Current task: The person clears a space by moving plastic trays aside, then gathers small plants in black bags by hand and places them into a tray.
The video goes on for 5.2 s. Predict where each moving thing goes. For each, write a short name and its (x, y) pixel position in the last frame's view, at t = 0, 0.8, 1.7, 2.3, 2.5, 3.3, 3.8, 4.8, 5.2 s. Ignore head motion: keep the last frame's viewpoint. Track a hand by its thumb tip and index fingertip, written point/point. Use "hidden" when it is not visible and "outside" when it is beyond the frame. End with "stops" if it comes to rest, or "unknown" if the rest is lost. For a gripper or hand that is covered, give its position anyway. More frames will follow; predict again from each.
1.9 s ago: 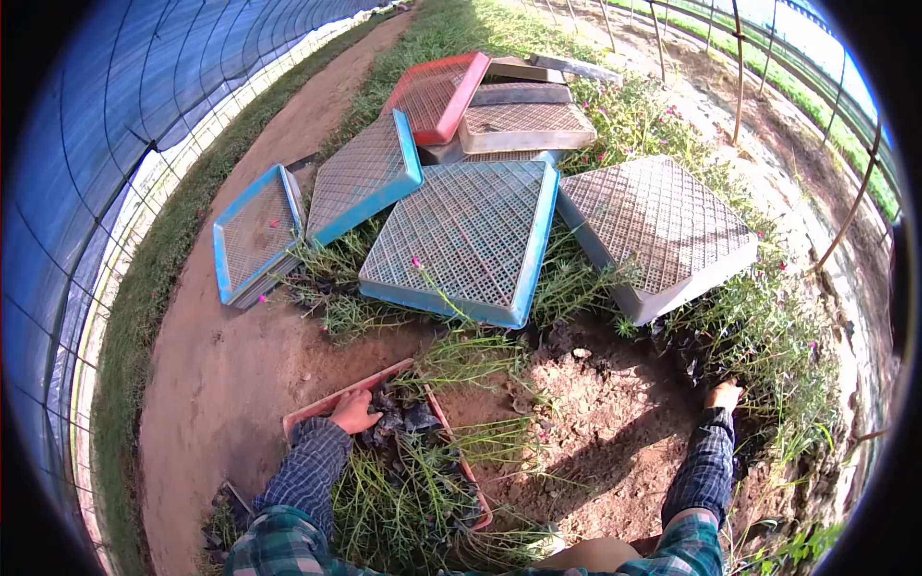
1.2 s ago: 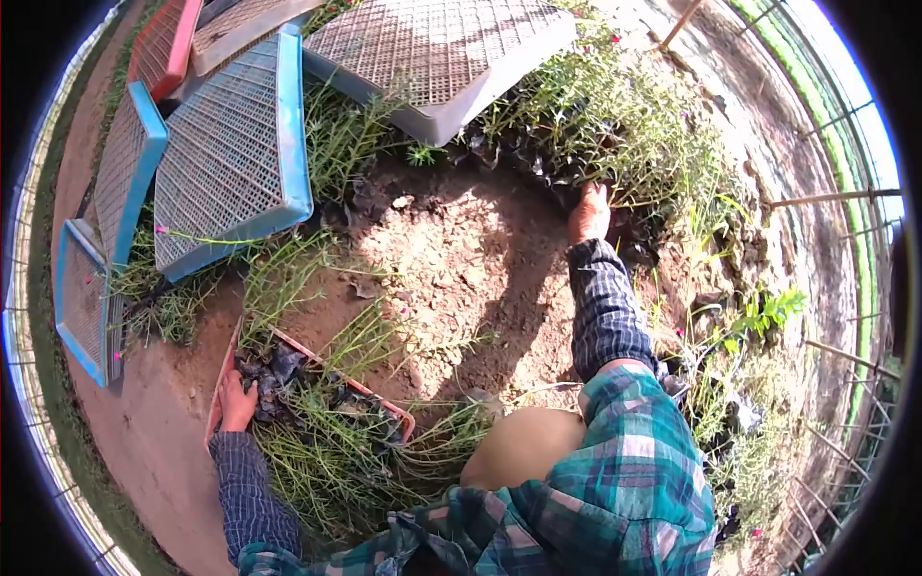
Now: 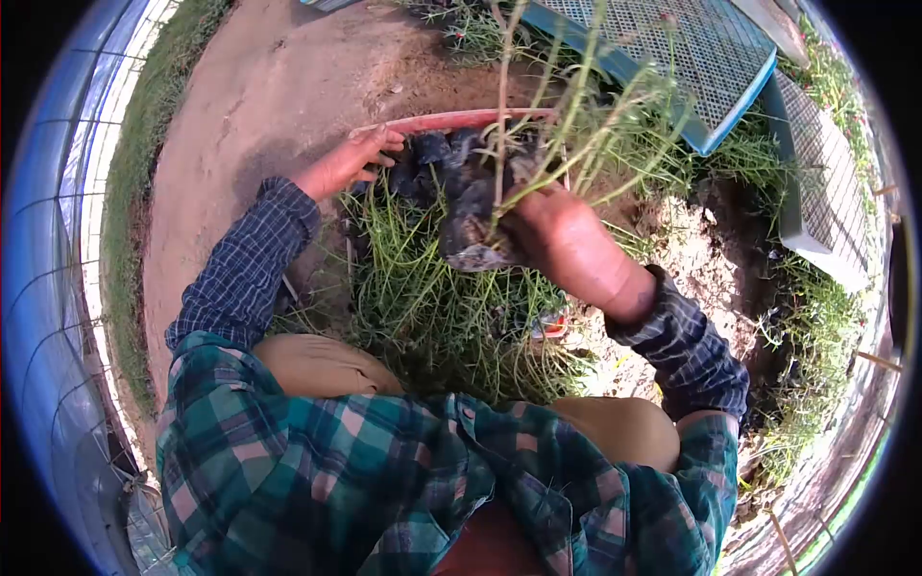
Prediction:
plant in black bag: hidden (773, 386) (773, 386) (773, 386) (769, 381) (762, 389) (736, 382) (703, 323) (543, 131)
left hand: (385, 126)/(399, 143) (391, 147)/(404, 164) (398, 144)/(409, 161) (400, 159)/(414, 178) (400, 159)/(413, 180) (406, 154)/(415, 176) (410, 159)/(418, 177) (369, 138)/(392, 153) (314, 156)/(339, 168)
right hand: (512, 227)/(494, 198) (748, 399)/(754, 395) (753, 382)/(757, 386) (755, 379)/(752, 383) (750, 383)/(746, 386) (760, 392)/(756, 396) (733, 397)/(728, 398) (707, 341)/(713, 345) (525, 185)/(529, 178)

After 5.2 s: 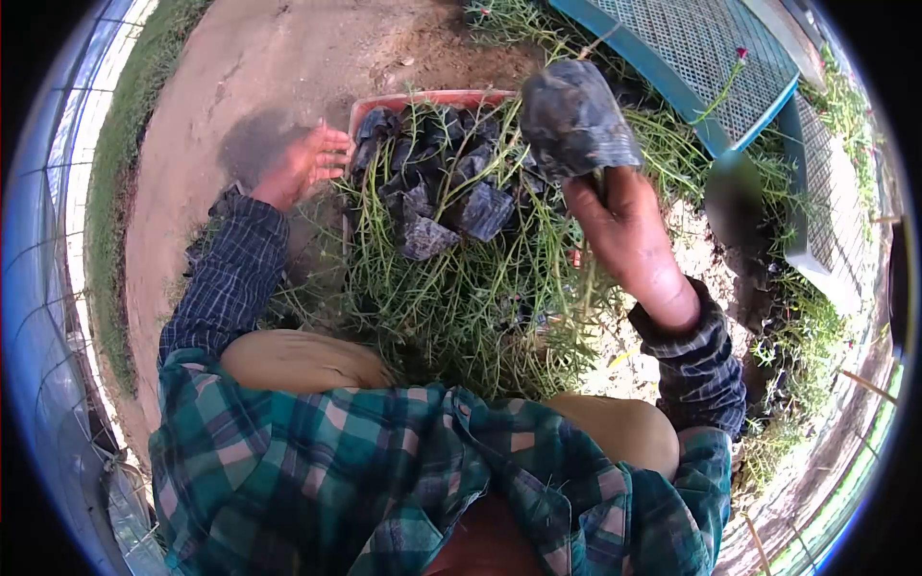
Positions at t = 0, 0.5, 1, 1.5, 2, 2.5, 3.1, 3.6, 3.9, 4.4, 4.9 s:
red plastic tray: (461, 216) (461, 216) (470, 214) (683, 299) (673, 459) (690, 422) (690, 422) (690, 422) (690, 422) hidden hidden
blue mesh tray: (691, 60) (691, 60) (691, 60) (691, 60) (691, 60) (691, 60) (723, 39) hidden outside (329, 79) (334, 78)
plant in black bag: (576, 122) (461, 136) hidden hidden hidden hidden hidden hidden hidden hidden hidden
left hand: (323, 123)/(347, 139) (306, 164)/(309, 165) (338, 174)/(345, 186) (625, 187)/(629, 185) (681, 423)/(678, 419) (707, 230)/(699, 239) (715, 19)/(700, 30) unknown
right hand: (571, 178)/(572, 171) (594, 193)/(604, 200) (581, 210)/(583, 209) (727, 372)/(733, 362) (667, 501)/(667, 501) (658, 484)/(658, 484) (656, 488)/(655, 489) (669, 526)/(668, 527) (799, 348)/(797, 356) (421, 22)/(428, 22) (464, 23)/(472, 4)

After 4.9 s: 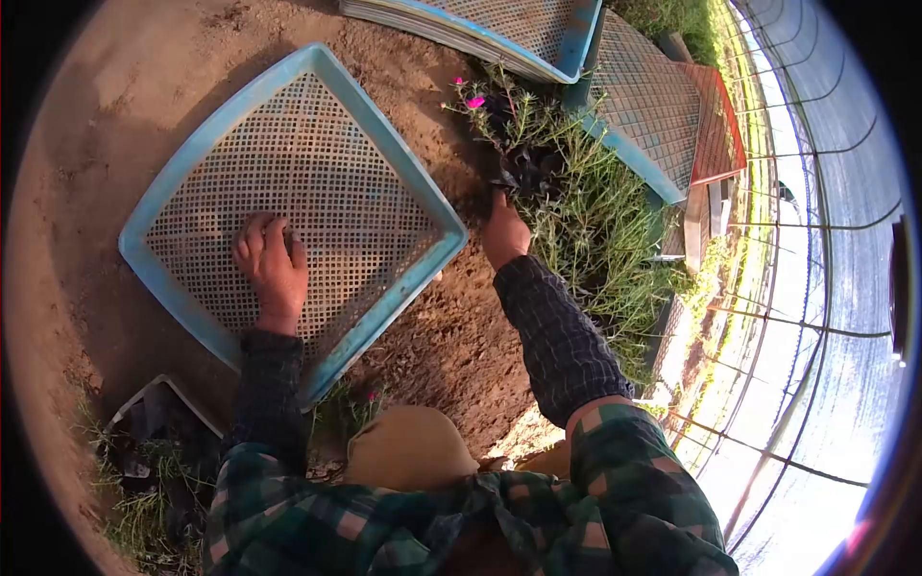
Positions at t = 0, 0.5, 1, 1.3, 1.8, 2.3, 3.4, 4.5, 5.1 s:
blue mesh tray: (292, 216) (299, 213) (299, 213) (299, 213) (290, 222) (320, 238) (372, 247) (392, 275) (392, 275)
plant in black bag: (507, 176) (507, 176) (516, 167) (516, 168) (452, 208) (332, 413) stops
flowering plant in black bag: (501, 122) (501, 122) (501, 122) (501, 122) (501, 122) (501, 122) (351, 352) (368, 370) (368, 370)
plant in black bag: hidden hidden hidden hidden hidden hidden (545, 176) (421, 195) (338, 341)
plant in black bag: hidden hidden hidden hidden hidden hidden hidden (576, 198) (554, 182)
left hand: (294, 239)/(284, 220) (298, 229)/(288, 212) (301, 232)/(292, 218) (290, 232)/(285, 220) (249, 338)/(230, 329) (234, 367)/(224, 330) (295, 338)/(265, 307) (398, 479)/(395, 469) (142, 333)/(145, 334)
right hand: (487, 221)/(500, 194) (483, 257)/(490, 238) (506, 190)/(508, 172) (504, 187)/(503, 170) (466, 243)/(454, 224) (429, 206)/(428, 198) (377, 372)/(364, 367) (430, 241)/(423, 238) (531, 185)/(550, 173)

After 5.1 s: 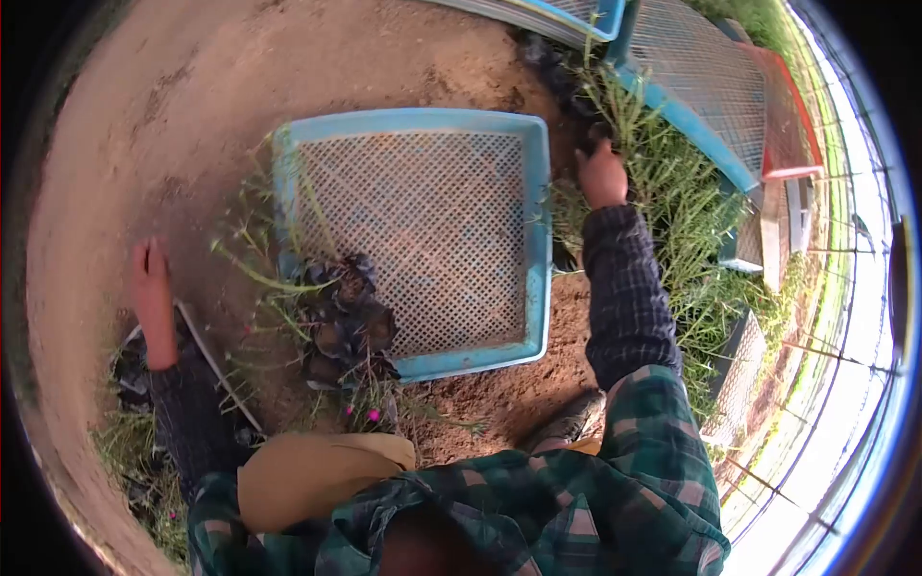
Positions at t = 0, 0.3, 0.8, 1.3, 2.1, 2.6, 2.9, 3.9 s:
plant in black bag: (594, 137) (583, 132) (441, 133) (359, 238) (356, 243) (344, 240) (321, 257) (321, 257)
plant in black bag: hidden hidden hidden (609, 215) (605, 218) (537, 164) (323, 190) (340, 212)
left hand: (157, 244)/(161, 248) (372, 237)/(377, 222) (302, 185)/(319, 188) (353, 229)/(359, 218) (336, 233)/(358, 218) (332, 225)/(343, 213) (283, 129)/(309, 133) (327, 197)/(339, 175)
right hand: (578, 152)/(600, 141) (575, 165)/(583, 142) (439, 191)/(427, 175) (563, 273)/(560, 263) (606, 245)/(614, 220) (535, 199)/(543, 197) (339, 228)/(332, 225) (353, 108)/(355, 113)

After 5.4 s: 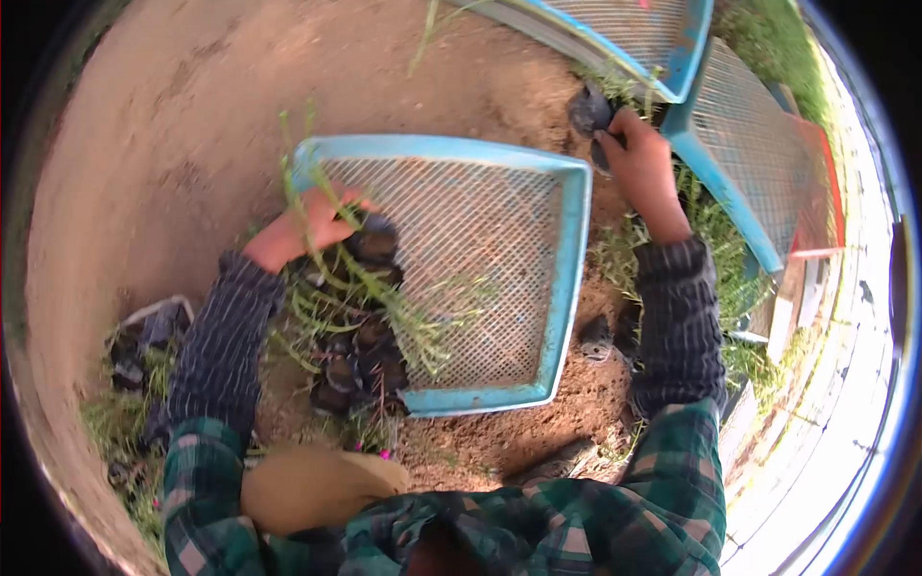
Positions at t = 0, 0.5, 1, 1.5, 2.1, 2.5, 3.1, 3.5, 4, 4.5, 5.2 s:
plant in black bag: (594, 115) (365, 180) (373, 172) stops
plant in black bag: hidden (637, 172) (634, 168) (637, 188) (475, 418) (477, 415) (472, 411) (469, 407) stops
plant in black bag: hidden hidden hidden hidden (642, 361) (642, 361) (641, 365) (634, 360) (496, 353) (483, 372) (485, 374)
left hand: (348, 227)/(370, 209) (335, 153)/(336, 142) (276, 151)/(273, 138) (310, 120)/(294, 84) (497, 393)/(503, 370) (474, 412)/(480, 385) (467, 412)/(480, 383) (465, 412)/(481, 384) (506, 291)/(509, 294) (487, 355)/(494, 342) (489, 356)/(496, 342)
right hand: (600, 135)/(613, 133) (361, 231)/(355, 223) (638, 187)/(648, 168) (630, 201)/(638, 193) (478, 432)/(469, 426) (630, 379)/(644, 366) (632, 383)/(638, 372) (625, 371)/(629, 367) (491, 378)/(488, 368) (660, 358)/(666, 349) (636, 339)/(683, 326)

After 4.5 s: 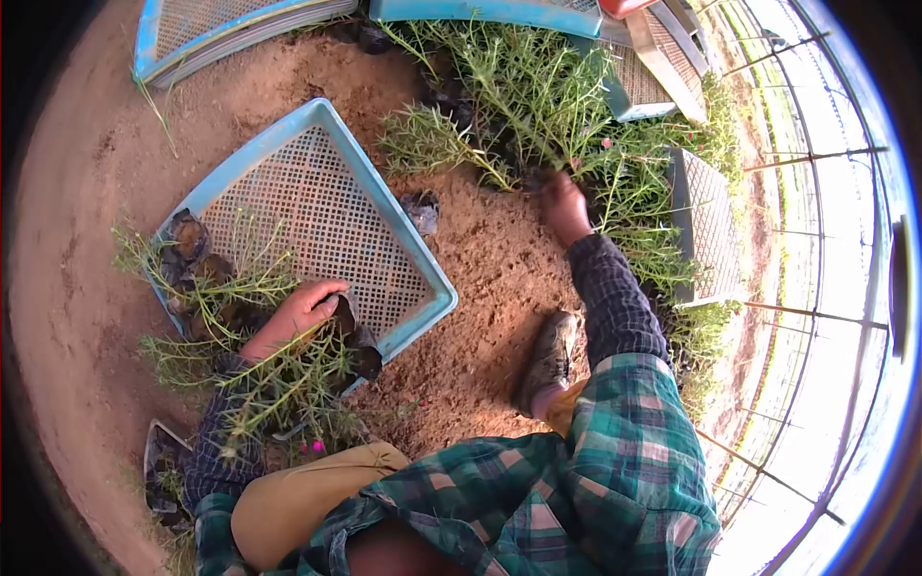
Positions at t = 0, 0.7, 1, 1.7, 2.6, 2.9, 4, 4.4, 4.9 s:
bunch of plants in black bags: (511, 161) (511, 161) (523, 165) (532, 172) (498, 174) (294, 273) (320, 278) stops
plant in black bag: hidden hidden hidden hidden hidden (457, 122) (324, 169) (306, 241) (301, 243)
left hand: (338, 301)/(346, 286) (338, 300)/(347, 285) (337, 302)/(345, 286) (335, 301)/(345, 287) (328, 299)/(342, 288) (253, 225)/(258, 220) (84, 295)/(84, 276) (308, 241)/(292, 240) (283, 258)/(292, 227)
right hand: (546, 188)/(547, 175) (506, 189)/(540, 142) (546, 154)/(549, 151) (570, 145)/(566, 145) (506, 174)/(505, 169) (293, 316)/(281, 301) (351, 176)/(360, 172) (323, 267)/(321, 259) (451, 113)/(447, 100)

